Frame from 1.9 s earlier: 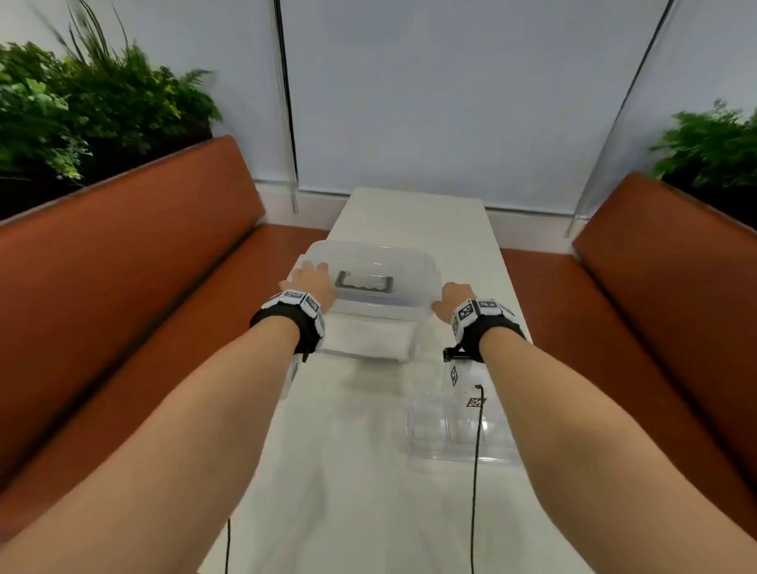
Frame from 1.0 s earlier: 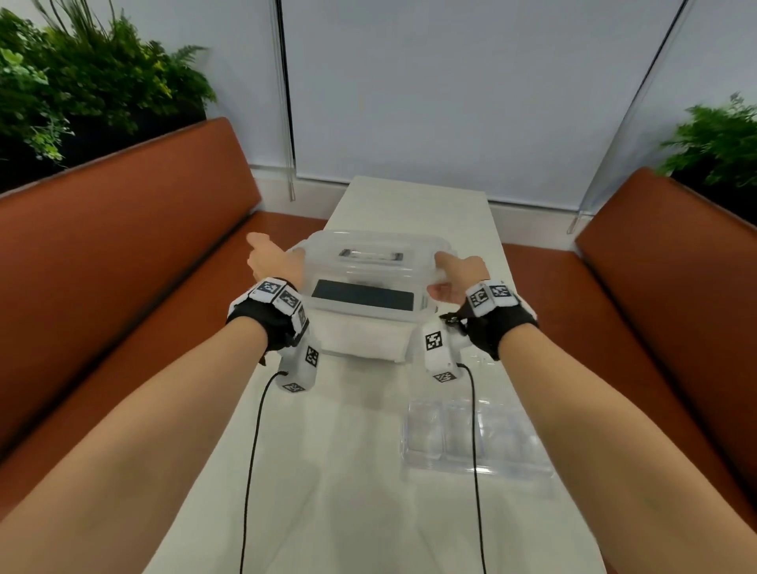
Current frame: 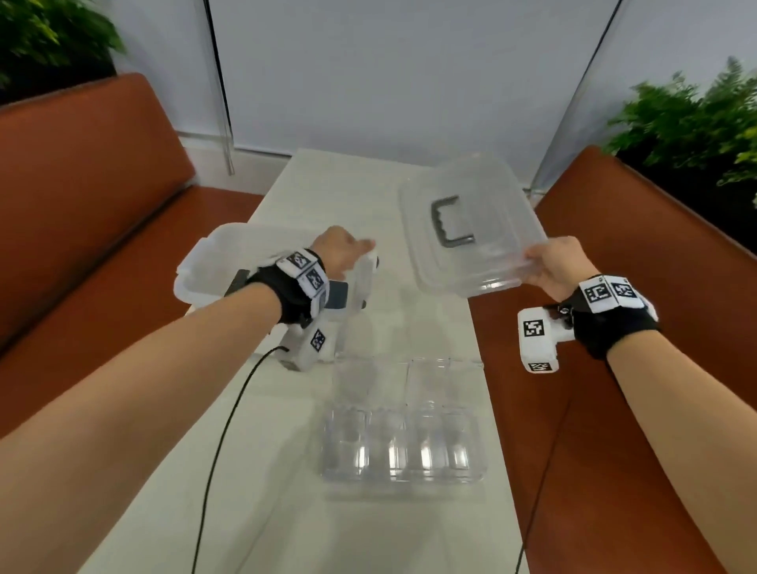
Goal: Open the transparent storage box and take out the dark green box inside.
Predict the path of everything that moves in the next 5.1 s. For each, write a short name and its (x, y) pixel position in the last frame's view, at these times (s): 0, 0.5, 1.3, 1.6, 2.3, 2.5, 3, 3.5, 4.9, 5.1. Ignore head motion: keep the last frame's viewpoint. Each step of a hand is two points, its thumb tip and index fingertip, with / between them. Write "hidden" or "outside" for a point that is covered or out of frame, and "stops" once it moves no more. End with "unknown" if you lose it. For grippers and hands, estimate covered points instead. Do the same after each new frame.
transparent lid with grey handle: (470, 225) (432, 302) (409, 319) stops
dark green box: (331, 293) (331, 293) (331, 293) (331, 293) (275, 289) (277, 290) (277, 288) (265, 276) (276, 198) (255, 224)
left hand: (377, 239)/(363, 256) (372, 291)/(355, 285) (374, 287)/(354, 272) (296, 263)/(283, 245) (206, 287)/(185, 253) (205, 287)/(183, 253) (206, 284)/(187, 252) (224, 278)/(187, 253) (213, 223)/(194, 213) (189, 220)/(197, 234)
right hand: (522, 256)/(522, 249) (485, 325)/(486, 325) (472, 289)/(467, 283) (362, 233)/(357, 229) (319, 297)/(333, 295) (310, 298)/(333, 293) (311, 277)/(324, 272) (302, 263)/(307, 266) (301, 171)/(340, 161) (307, 201)/(338, 199)

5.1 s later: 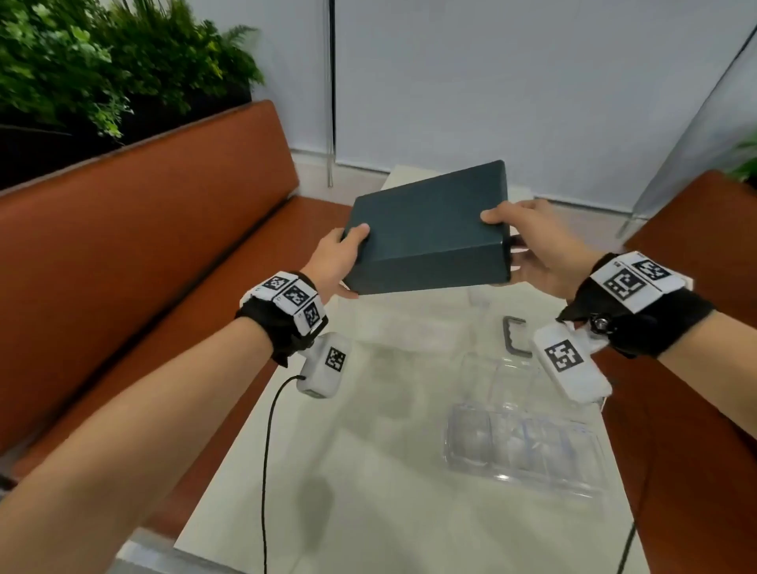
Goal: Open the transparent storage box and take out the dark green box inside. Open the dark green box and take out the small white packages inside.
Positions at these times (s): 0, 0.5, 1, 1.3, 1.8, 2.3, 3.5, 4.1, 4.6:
dark green box: (429, 232) (350, 384) (336, 458) (332, 472) (343, 458) (361, 433) stops
left hand: (367, 226)/(363, 238) (292, 357)/(288, 349) (291, 426)/(285, 418) (287, 444)/(282, 426) (281, 325)/(276, 346) (332, 336)/(312, 340) (295, 425)/(295, 402) (284, 443)/(300, 404) (299, 435)/(302, 402)
right hand: (482, 215)/(500, 214) (408, 394)/(424, 381) (390, 476)/(406, 462) (398, 492)/(405, 480) (442, 352)/(437, 362) (445, 329)/(446, 347) (369, 478)/(381, 475) (342, 478)/(356, 460) (336, 488)/(341, 481)

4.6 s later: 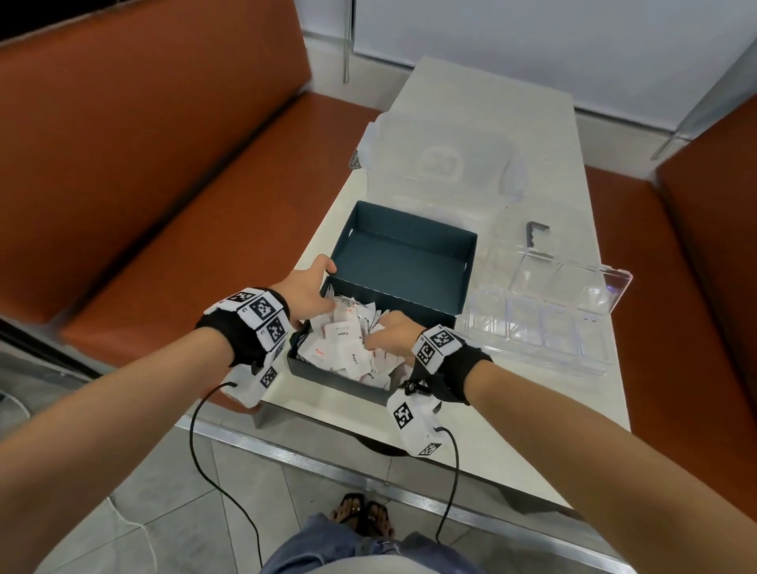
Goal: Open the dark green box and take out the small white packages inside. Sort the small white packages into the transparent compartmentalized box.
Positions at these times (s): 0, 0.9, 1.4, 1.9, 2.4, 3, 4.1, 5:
bunch of small white packets: (369, 335) (459, 275) (513, 252) (507, 241) (512, 236) (462, 240) (470, 251) (488, 254)
small white packet with red print: hidden hidden hidden hidden (561, 237) (496, 314) (483, 330) (487, 327)
left hand: (331, 304)/(333, 275) (411, 213)/(415, 226) (524, 189)/(554, 235) (527, 233)/(536, 228) (540, 244)/(535, 227) (481, 248)/(471, 229) (491, 262)/(481, 240) (514, 271)/(504, 248)
right hand: (365, 348)/(369, 344) (454, 271)/(456, 267) (504, 246)/(503, 242) (521, 236)/(528, 239) (552, 247)/(543, 229) (494, 306)/(493, 296) (483, 319)/(477, 318) (554, 292)/(553, 280)

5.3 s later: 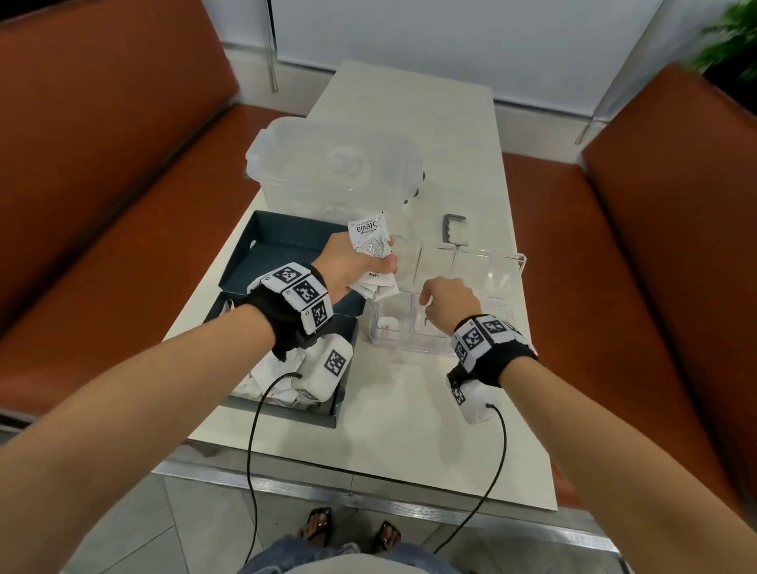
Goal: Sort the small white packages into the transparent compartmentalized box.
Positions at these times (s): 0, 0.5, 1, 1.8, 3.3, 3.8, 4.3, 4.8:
bunch of small white packets: (374, 256) (370, 258) (376, 262) (401, 260) (380, 258) (375, 249) (379, 255) (386, 253)
small white packet: hidden hidden hidden (444, 263) (411, 279) (400, 266) (415, 265) (414, 271)
left hand: (398, 269)/(392, 246) (393, 273)/(388, 247) (400, 275)/(395, 252) (421, 272)/(422, 252) (403, 263)/(399, 253) (405, 238)/(405, 243) (405, 258)/(401, 248) (412, 271)/(407, 249)
right hand: (438, 305)/(426, 300) (440, 313)/(429, 312) (432, 311)/(429, 308) (459, 263)/(460, 256) (418, 281)/(421, 279) (398, 274)/(402, 275) (414, 273)/(422, 273) (427, 259)/(424, 253)

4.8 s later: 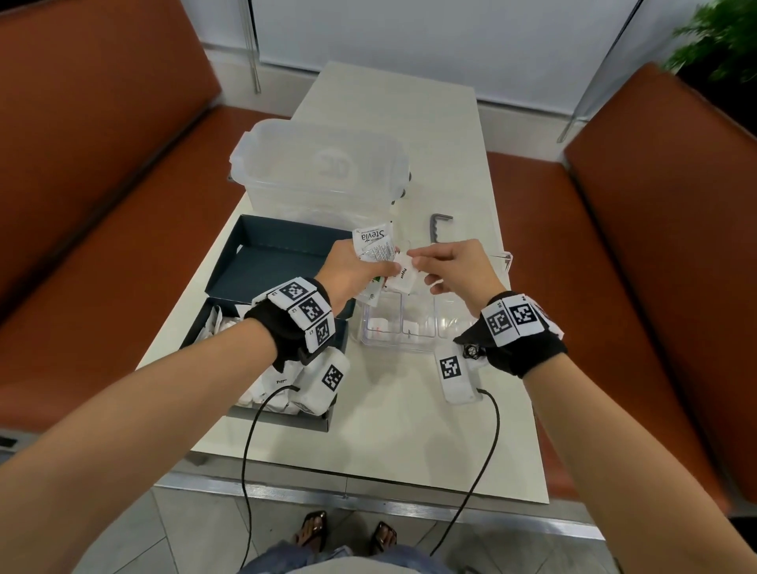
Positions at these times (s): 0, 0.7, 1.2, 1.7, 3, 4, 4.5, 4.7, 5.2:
bunch of small white packets: (374, 254) (363, 260) (365, 263) (363, 260) (404, 249) (400, 271) (385, 266) (378, 265) (369, 267)
small white packet: (402, 272) (412, 325) (411, 331) (411, 327) (411, 327) (411, 327) (411, 327) hidden hidden
small white packet: hidden hidden hidden hidden hidden hidden (434, 294) (416, 305) (415, 325)
left hand: (401, 272)/(395, 251) (390, 273)/(382, 257) (386, 262)/(384, 259) (375, 254)/(379, 254) (419, 250)/(422, 251) (412, 269)/(413, 268) (398, 263)/(400, 263) (392, 260)/(391, 259) (381, 262)/(381, 260)
right hand: (415, 260)/(412, 254) (424, 306)/(421, 306) (417, 321)/(415, 313) (389, 262)/(398, 270) (474, 298)/(463, 297) (448, 327)/(441, 325) (442, 291)/(444, 294) (427, 298)/(418, 295) (421, 306)/(419, 306)

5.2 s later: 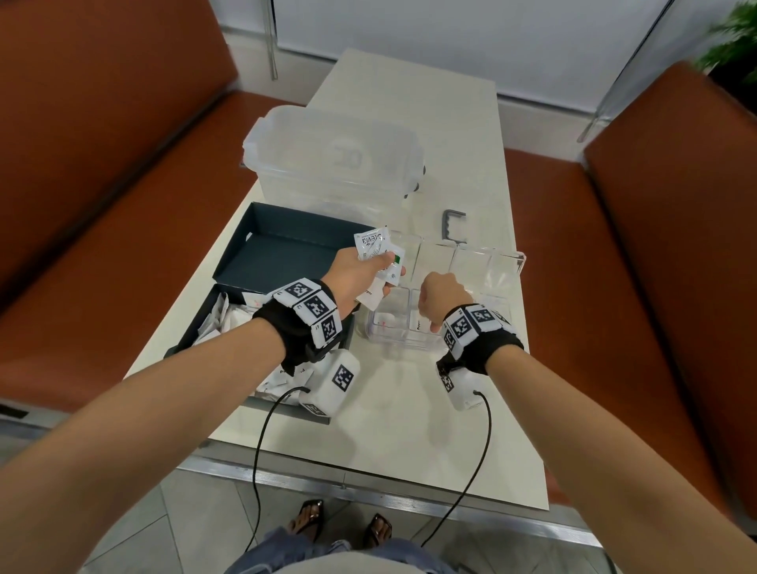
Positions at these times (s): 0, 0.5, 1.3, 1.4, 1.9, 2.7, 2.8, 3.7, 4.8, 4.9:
bunch of small white packets: (378, 260) (381, 260) (409, 267) (410, 267) (415, 267) (417, 275) (417, 275) (403, 250) (411, 268) (412, 270)
white Stevia packet with green mark: hidden hidden (434, 273) (440, 270) (444, 268) (436, 261) (435, 261) (438, 248) (462, 310) (458, 316)
left hand: (391, 256)/(390, 255) (393, 257)/(392, 256) (425, 251)/(430, 266) (421, 250)/(429, 265) (429, 254)/(434, 263) (447, 265)/(445, 271) (446, 269)/(445, 273) (428, 242)/(424, 251) (435, 267)/(429, 270) (436, 270)/(432, 272)
right hand: (429, 303)/(427, 303) (429, 316)/(424, 311) (449, 272)/(451, 266) (456, 269)/(454, 262) (459, 267)/(459, 266) (446, 244)/(444, 242) (444, 247)/(445, 243) (460, 243)/(448, 244) (471, 293)/(463, 294) (470, 299)/(457, 298)

